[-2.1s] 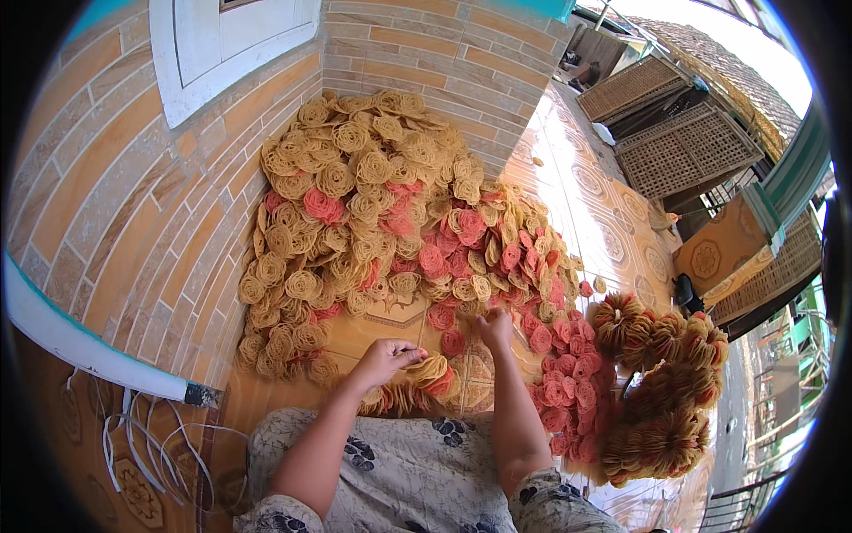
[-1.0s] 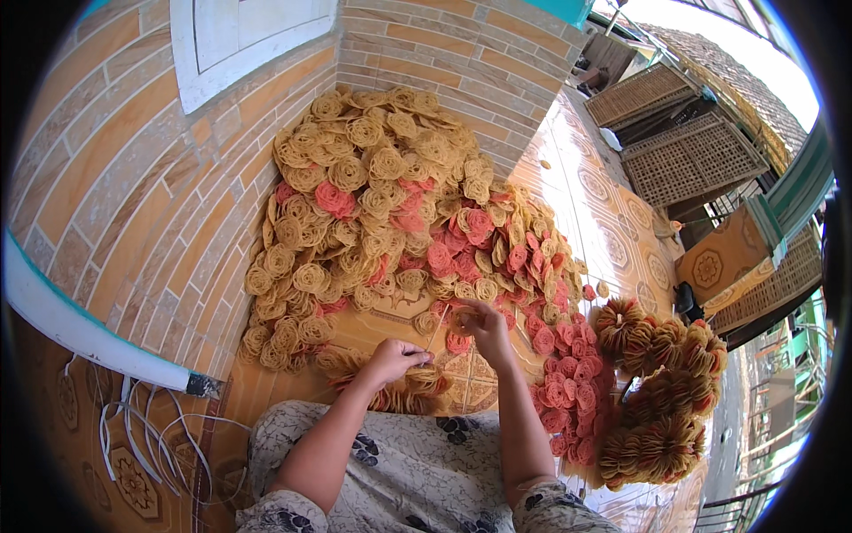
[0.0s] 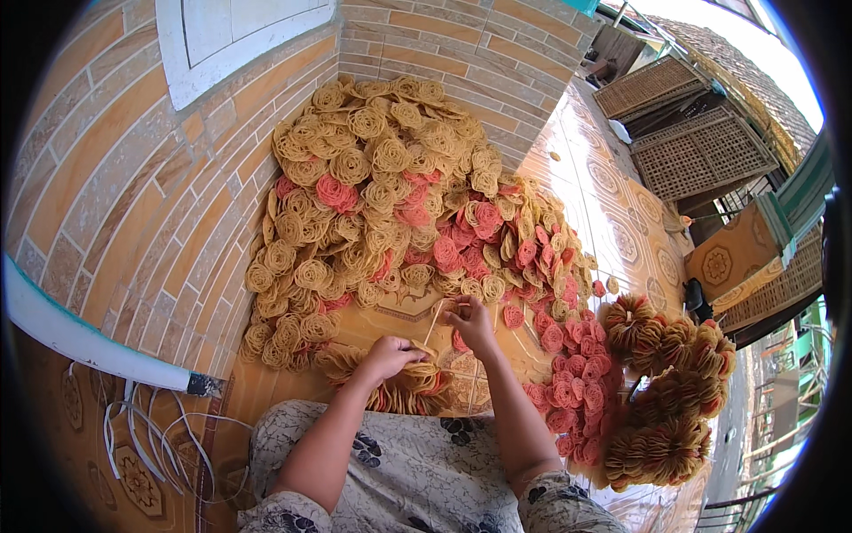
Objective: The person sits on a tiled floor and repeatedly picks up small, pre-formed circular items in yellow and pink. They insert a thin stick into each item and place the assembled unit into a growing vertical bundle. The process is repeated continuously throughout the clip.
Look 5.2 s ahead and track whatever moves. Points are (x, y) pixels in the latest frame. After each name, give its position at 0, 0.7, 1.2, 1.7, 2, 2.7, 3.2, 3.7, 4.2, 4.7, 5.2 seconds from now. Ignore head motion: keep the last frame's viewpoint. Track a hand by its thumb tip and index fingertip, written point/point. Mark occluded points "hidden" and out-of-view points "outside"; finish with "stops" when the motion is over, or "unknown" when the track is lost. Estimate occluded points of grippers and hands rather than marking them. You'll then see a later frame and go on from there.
string of yellow and pink crackers: (397, 393) (395, 396) (397, 396) (398, 396) (397, 396) (397, 397) (397, 397) (400, 396) (400, 394) (416, 345) (418, 333)
round yellow cracker: (470, 288) (474, 292) (450, 289) (431, 333) (427, 341) hidden hidden hidden hidden hidden hidden
round pink cracker: hidden (450, 315) (450, 315) (455, 313) (448, 305) (434, 335) (436, 337) (440, 338) hidden hidden hidden
round pink cracker: hidden hidden hidden hidden hidden (456, 303) (458, 308) (460, 313) (441, 335) hidden hidden
left hand: (421, 356)/(422, 355) (423, 355)/(424, 354) (428, 354)/(428, 353) (423, 355)/(421, 351) (425, 355)/(424, 353) (426, 356)/(423, 353) (427, 355)/(425, 353) (431, 358)/(426, 353) (431, 359)/(426, 353) (269, 300)/(286, 313) (305, 324)/(302, 319)
right hand: (446, 311)/(454, 302) (473, 292)/(477, 287) (462, 295)/(457, 299) (449, 311)/(452, 301) (460, 302)/(458, 303) (468, 292)/(467, 295) (470, 304)/(480, 298) (471, 312)/(471, 314) (450, 323)/(450, 327) (559, 335)/(552, 339) (525, 338)/(521, 338)

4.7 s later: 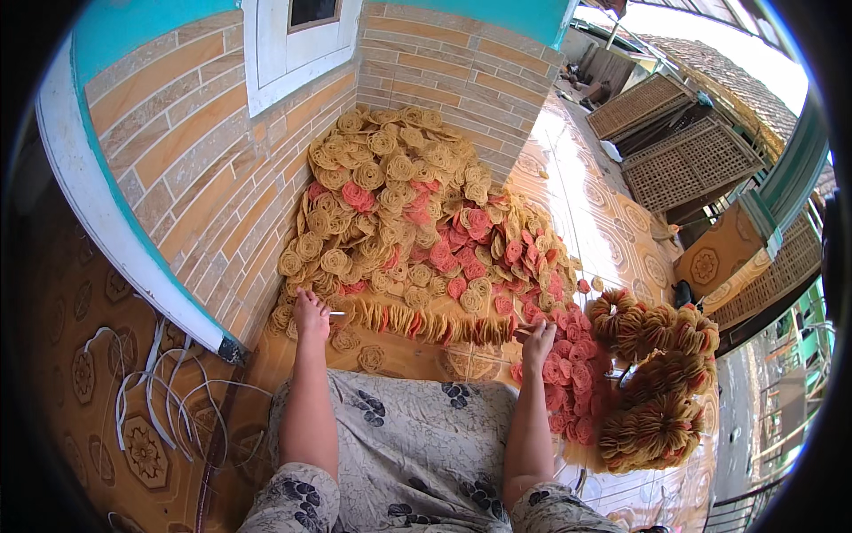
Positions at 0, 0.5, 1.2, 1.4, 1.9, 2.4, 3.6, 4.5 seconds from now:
thin wooden stick: hidden hidden (540, 292) (546, 287) (518, 321) (516, 319) (524, 318) hidden
left hand: (295, 286)/(309, 296) (323, 312)/(319, 309) (324, 314)/(338, 311) (329, 314)/(343, 311) (330, 309)/(342, 305) (327, 310)/(340, 305) (321, 310)/(332, 306) (330, 307)/(337, 304)
right hand: (544, 318)/(539, 323) (517, 329)/(513, 329) (530, 302)/(531, 306) (530, 299)/(530, 300) (527, 325)/(527, 328) (521, 327)/(519, 333) (529, 325)/(529, 321) (517, 344)/(518, 343)

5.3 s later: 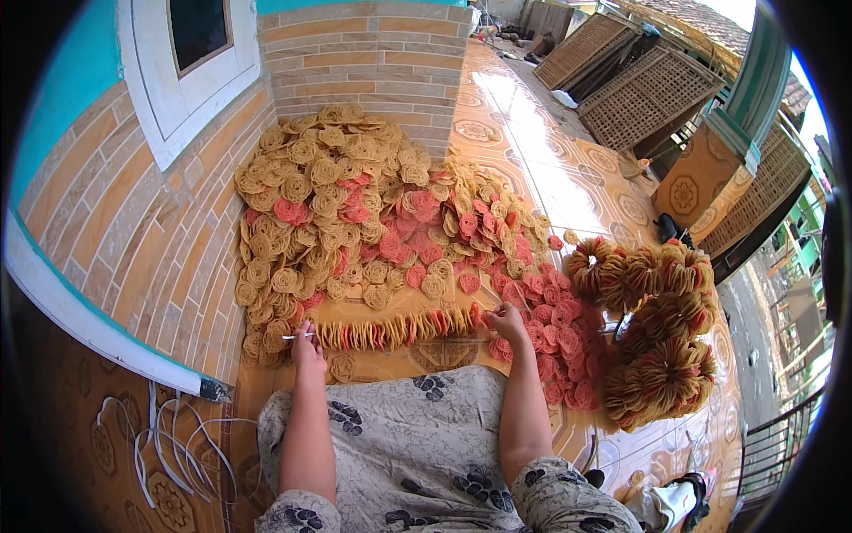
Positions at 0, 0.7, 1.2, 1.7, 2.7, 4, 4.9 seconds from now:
string of yellow and pink crackers: (399, 330) (400, 329) (399, 324) (400, 319) (403, 320) (403, 347) (407, 349)
left hand: (299, 324)/(305, 319) (298, 326)/(306, 319) (295, 321)/(307, 314) (308, 323)/(312, 317) (310, 323)/(312, 318) (395, 325)/(394, 322) (401, 321)/(402, 322)
right hand: (485, 312)/(494, 312) (490, 316)/(492, 309) (511, 288)/(514, 289) (508, 295)/(506, 296) (486, 303)/(483, 299) (407, 316)/(405, 317) (410, 325)/(411, 327)

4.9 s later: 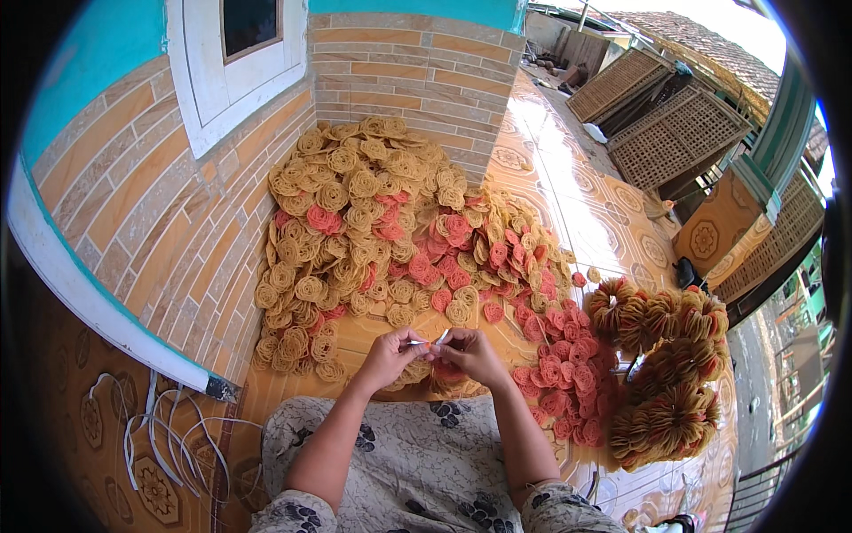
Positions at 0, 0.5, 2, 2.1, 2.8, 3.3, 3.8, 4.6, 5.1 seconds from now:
string of yellow and pink crackers: (429, 373) (431, 376) (449, 351) (447, 354) (452, 351) (441, 370) (426, 377) (421, 372) (417, 369)
left hand: (426, 345)/(427, 345) (427, 329)/(421, 318) (430, 353)/(426, 358) (419, 365)/(412, 374) (421, 352)/(419, 368) (426, 344)/(428, 349) (426, 355)/(421, 348) (421, 357)/(415, 353) (415, 354)/(411, 351)
right hand: (436, 350)/(436, 352) (428, 339)/(429, 347) (483, 325)/(477, 328) (469, 339)/(470, 344) (481, 326)/(481, 333) (448, 332)/(452, 338) (427, 352)/(431, 348) (431, 359)/(431, 353) (427, 359)/(425, 354)

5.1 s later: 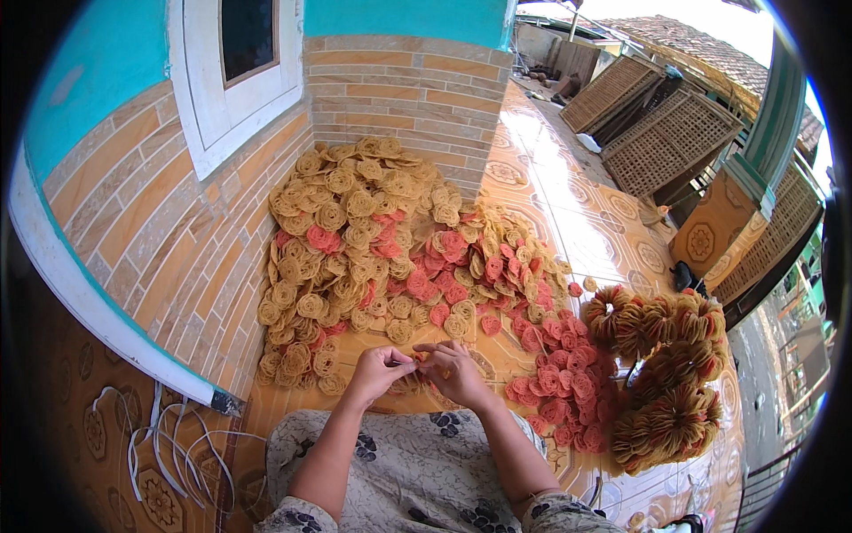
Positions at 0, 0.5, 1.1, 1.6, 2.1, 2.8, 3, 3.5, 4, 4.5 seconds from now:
string of yellow and pink crackers: (417, 381) (414, 385) (420, 383) (421, 369) (397, 368) (409, 382) (475, 386) (693, 368) (674, 319) (674, 319)
white plastic strip: (226, 432) (226, 432) (226, 432) (226, 432) (226, 432) (226, 432) (226, 432) (226, 432) (226, 432) (201, 439)
left hand: (414, 366)/(411, 364) (409, 353)/(404, 355) (413, 359)/(407, 358) (403, 379)/(392, 383) (354, 349)/(395, 355) (357, 341)/(392, 362) (392, 353)/(416, 359) (367, 345)/(383, 342) (240, 333)/(246, 325) (255, 431)/(254, 427)
right hand: (426, 372)/(423, 366) (422, 364)/(421, 359) (423, 350)/(421, 357) (452, 343)/(463, 352) (469, 328)/(448, 329) (430, 369)/(431, 349) (489, 392)/(510, 347) (700, 390)/(719, 361) (547, 343)/(547, 341) (524, 350)/(520, 346)

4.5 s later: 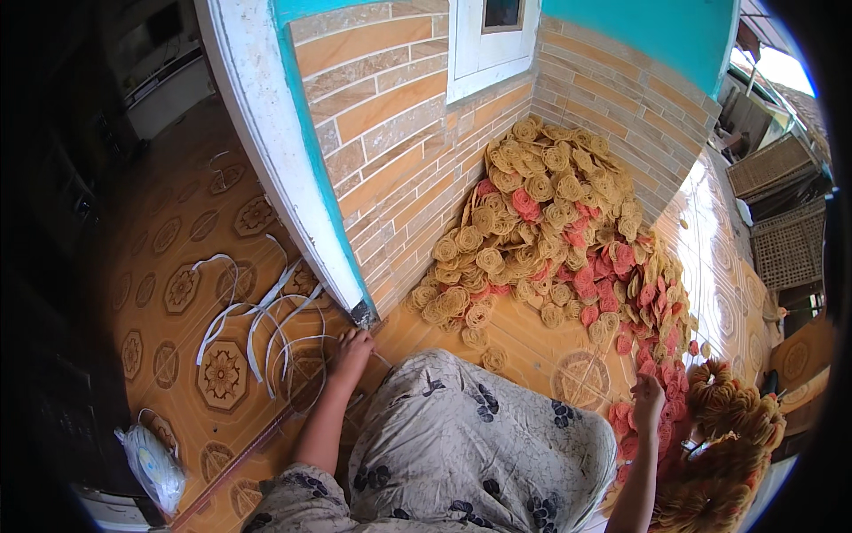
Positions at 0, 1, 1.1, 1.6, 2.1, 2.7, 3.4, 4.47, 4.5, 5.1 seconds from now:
thin wooden stick: hidden hidden hidden (549, 347) (544, 339) (538, 330) (537, 330) (545, 333) (548, 336) (534, 269)
white plastic strip: (319, 337) (514, 368) (533, 330) (521, 351) (520, 355) (509, 355) (508, 357) (452, 331) (452, 335) (441, 350)
left hand: (370, 350)/(371, 346) (549, 320)/(549, 316) (543, 319)/(542, 317) (530, 315)/(529, 315) (530, 319)/(529, 319) (533, 322)/(530, 325) (530, 324)/(528, 327) (541, 331)/(539, 323) (544, 335)/(542, 331) (527, 280)/(531, 286)
right hand: (642, 379)/(639, 375) (543, 327)/(540, 331) (541, 328)/(537, 326) (561, 329)/(563, 326) (550, 356)/(558, 353) (542, 340)/(541, 339) (544, 339)/(543, 338) (554, 337)/(554, 335) (556, 335)/(556, 334) (515, 367)/(512, 340)

